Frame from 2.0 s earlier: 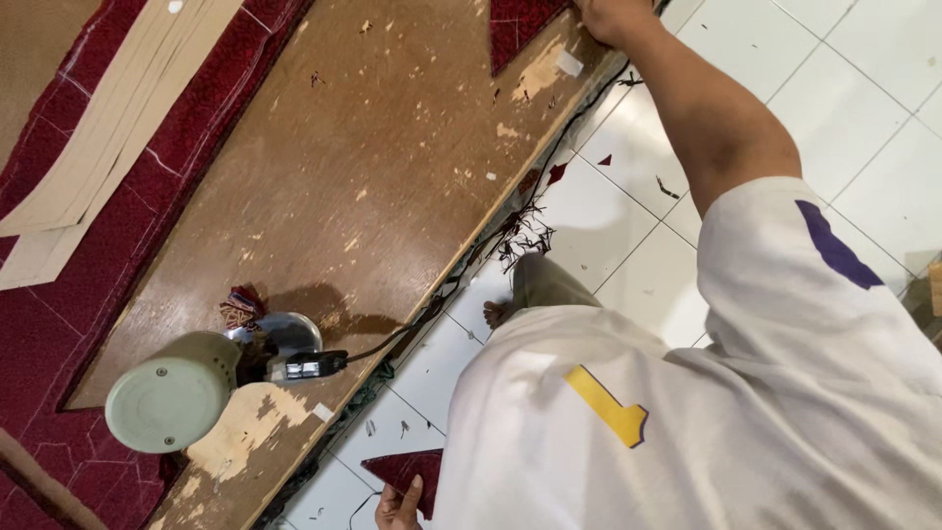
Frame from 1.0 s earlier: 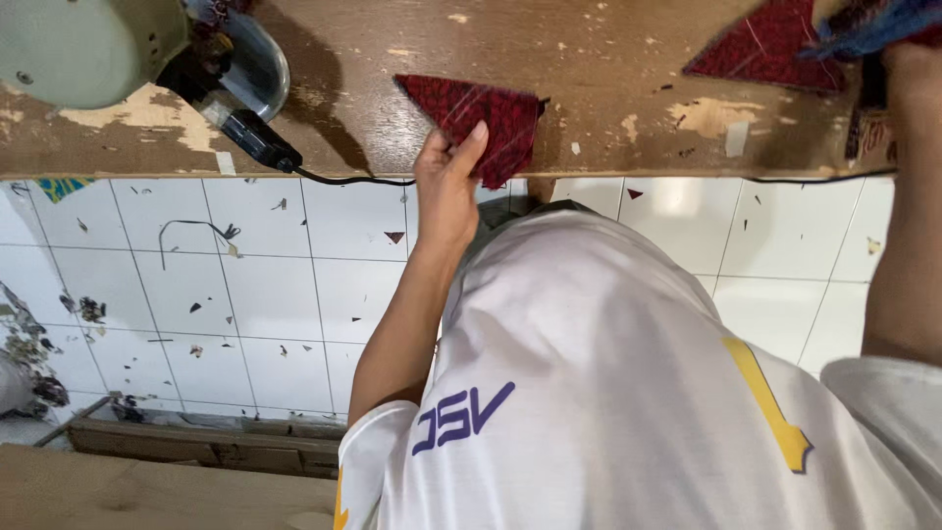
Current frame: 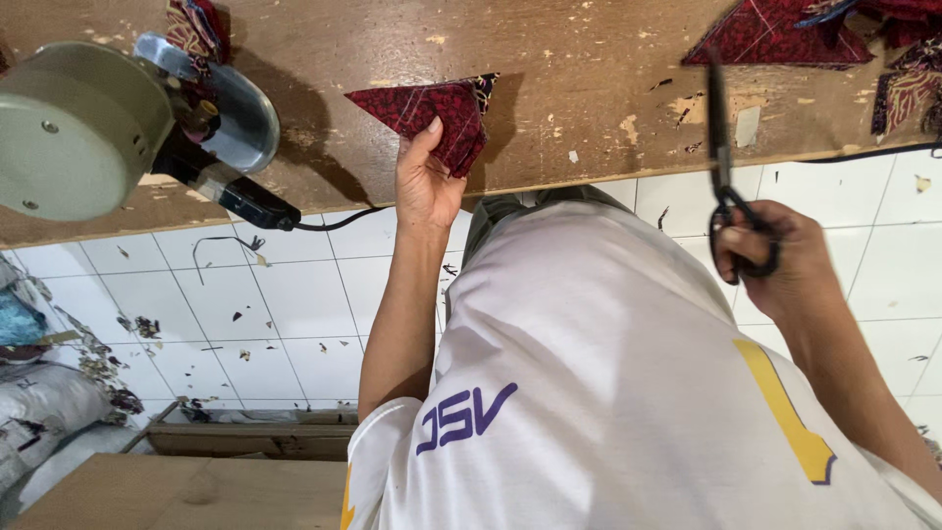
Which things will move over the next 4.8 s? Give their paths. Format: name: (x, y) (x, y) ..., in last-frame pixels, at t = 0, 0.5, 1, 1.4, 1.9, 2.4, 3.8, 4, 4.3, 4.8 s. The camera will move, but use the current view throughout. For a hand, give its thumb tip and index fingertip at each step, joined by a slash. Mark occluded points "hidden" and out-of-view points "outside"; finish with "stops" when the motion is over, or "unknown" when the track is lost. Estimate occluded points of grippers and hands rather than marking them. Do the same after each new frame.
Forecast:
small pointed stack of red patterned fabric: (437, 118) (424, 83) (439, 87) (451, 87) (465, 88) (476, 90) (451, 110) (471, 142) (418, 235) (241, 274)
black scissors: (726, 184) (587, 155) (569, 143) (584, 136) (630, 125) (637, 107) outside outside outside hidden
gray-green electric fabric cutter: (125, 132) (125, 132) (125, 132) (125, 132) (125, 132) (125, 132) (125, 132) (125, 132) (125, 132) (220, 128)
left hand: (435, 124)/(428, 97) (423, 98)/(410, 68) (438, 98)/(429, 70) (445, 98)/(440, 76) (456, 98)/(458, 74) (470, 100)/(459, 75) (443, 120)/(467, 88) (464, 150)/(456, 120) (414, 234)/(406, 208) (265, 289)/(224, 248)
right hand: (724, 233)/(731, 225) (589, 221)/(584, 188) (557, 214)/(557, 175) (553, 208)/(567, 174) (572, 212)/(594, 171) (576, 199)/(599, 166) outside outside outside (228, 106)/(229, 86)

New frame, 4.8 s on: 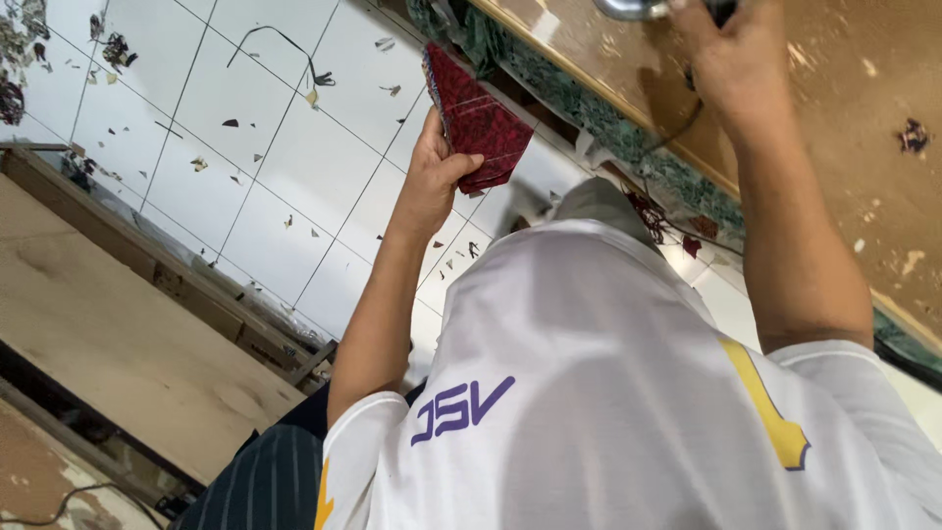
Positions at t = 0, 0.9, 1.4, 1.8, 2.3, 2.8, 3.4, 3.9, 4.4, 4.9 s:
small pointed stack of red patterned fabric: (478, 125) outside outside outside outside outside outside outside outside outside
gray-green electric fabric cutter: (662, 7) outside (790, 21) (771, 10) (760, 27) (752, 40) (747, 57) (747, 52) outside (618, 4)
left hand: (479, 157)/(470, 88) outside outside outside outside outside outside outside outside outside
right hand: outside (768, 75)/(778, 52) (748, 126)/(767, 111) (737, 113)/(759, 108) (735, 125)/(750, 126) (739, 141)/(751, 136) (740, 160)/(750, 155) (744, 151)/(755, 146) (723, 73)/(746, 62) (644, 172)/(671, 161)

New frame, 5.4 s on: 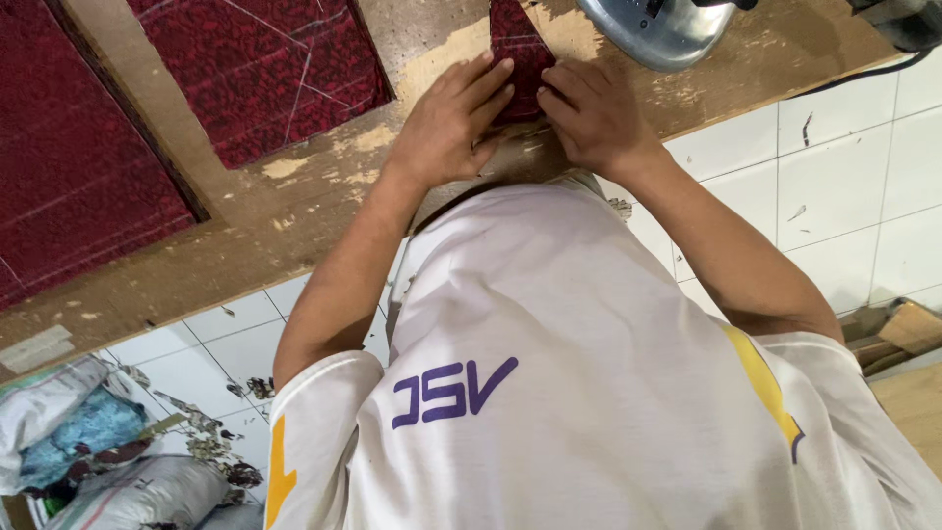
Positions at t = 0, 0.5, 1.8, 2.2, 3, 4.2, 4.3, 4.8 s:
small pointed stack of red patterned fabric: (520, 66) (516, 69) (505, 82) (503, 83) (500, 82) (512, 73) (515, 69) (497, 38)
gray-green electric fabric cutter: (677, 21) (677, 21) (677, 21) (677, 21) (677, 21) (677, 21) (677, 21) outside
left hand: (495, 140)/(508, 89) (501, 142)/(500, 102) (483, 82)/(481, 83) (484, 78)/(483, 74) (484, 74)/(474, 20) (476, 116)/(497, 98) (495, 109)/(509, 86) (522, 99)/(511, 61)
right hand: (551, 112)/(542, 94) (541, 131)/(537, 110) (565, 114)/(559, 104) (550, 122)/(538, 93) (547, 123)/(539, 92) (637, 142)/(630, 129) (731, 121)/(744, 105) outside

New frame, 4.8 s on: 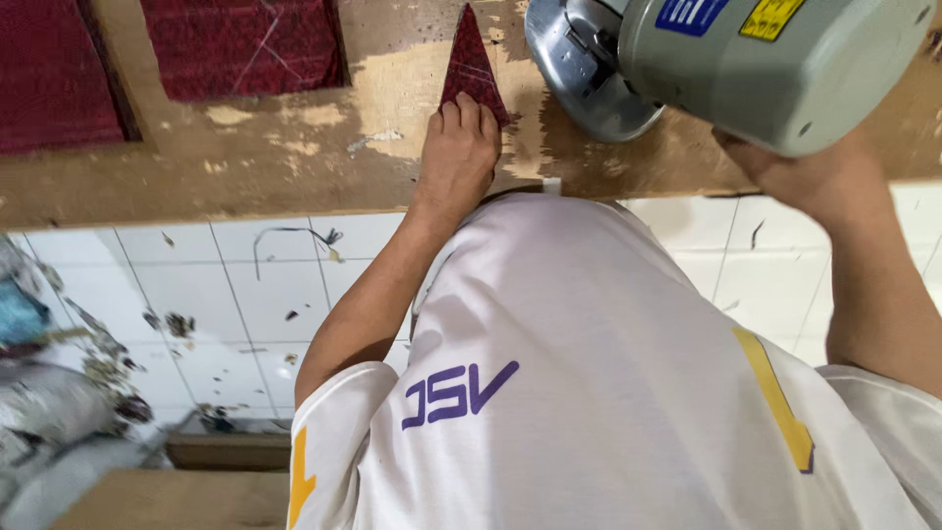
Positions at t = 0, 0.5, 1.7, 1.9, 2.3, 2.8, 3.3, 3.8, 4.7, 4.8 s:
small pointed stack of red patterned fabric: (471, 81) (460, 68) (469, 57) (468, 57) (471, 63) (476, 72) (483, 75) (498, 96) (433, 145) (417, 160)
gray-green electric fabric cutter: (721, 56) (712, 22) (606, 7) (599, 8) (592, 5) (585, 5) outside outside (530, 36) (530, 36)
left hand: (479, 141)/(476, 105) (473, 110)/(460, 84) (491, 101)/(476, 58) (489, 98)/(476, 57) (489, 99)/(477, 56) (495, 103)/(483, 60) (501, 100)/(491, 63) (516, 128)/(502, 87) (449, 174)/(439, 139) (446, 176)/(439, 147)
right hand: (717, 131)/(726, 110) (752, 86)/(735, 58) (675, 88)/(666, 73) (666, 86)/(660, 76) (662, 83)/(656, 70) (660, 84)/(650, 65) (655, 81)/(642, 57) (613, 76)/(599, 43) outside outside

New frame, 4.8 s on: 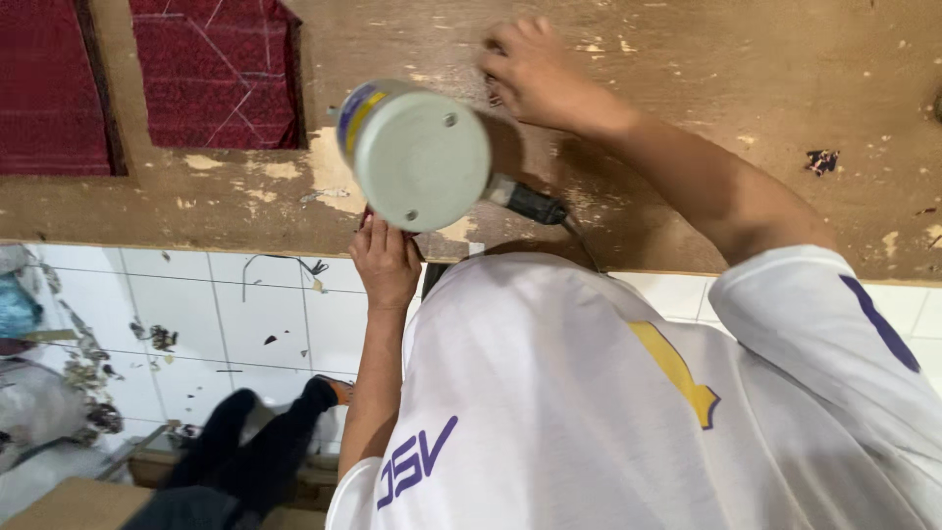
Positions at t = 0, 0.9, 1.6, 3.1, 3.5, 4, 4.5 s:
small pointed stack of red patterned fabric: (377, 221) hidden hidden (408, 196) (352, 208) (83, 205) (78, 202)
gray-green electric fabric cutter: (415, 153) (415, 153) (415, 153) (413, 132) (453, 101) (587, 140) (587, 168)
left hand: (404, 236)/(397, 212) (389, 257)/(389, 244) (380, 270)/(377, 260) (408, 193)/(386, 188) (357, 203)/(327, 179) (87, 194)/(66, 188) (77, 197)/(33, 180)
right hand: (496, 85)/(477, 63) (453, 109)/(435, 96) (406, 110)/(402, 111) (511, 191)/(522, 161) (542, 164)/(540, 151) (659, 210)/(662, 192) (631, 250)/(646, 247)

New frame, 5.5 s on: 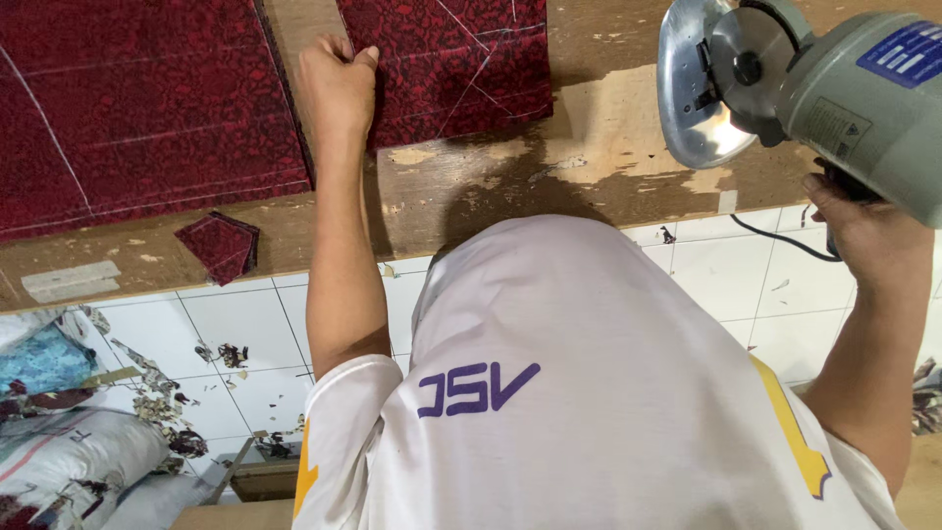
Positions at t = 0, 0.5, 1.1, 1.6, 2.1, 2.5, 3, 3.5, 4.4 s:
gray-green electric fabric cutter: (832, 96) (829, 95) (827, 85) (825, 58) (826, 53) (822, 47) (791, 41) (780, 44) (721, 182)
left hand: (372, 51)/(351, 66) (374, 53)/(354, 69) (370, 53)/(350, 68) (373, 57)/(354, 63) (402, 74)/(365, 30) (463, 87)/(433, 26) (457, 85)/(424, 22) (438, 75)/(415, 21) (436, 65)/(453, 21)
right hand: (810, 185)/(825, 172) (810, 186)/(827, 177) (815, 176)/(830, 172) (818, 153)/(833, 147) (817, 142)/(830, 138) (818, 138)/(828, 135) (800, 127)/(815, 125) (792, 125)/(798, 112) (666, 247)/(679, 239)

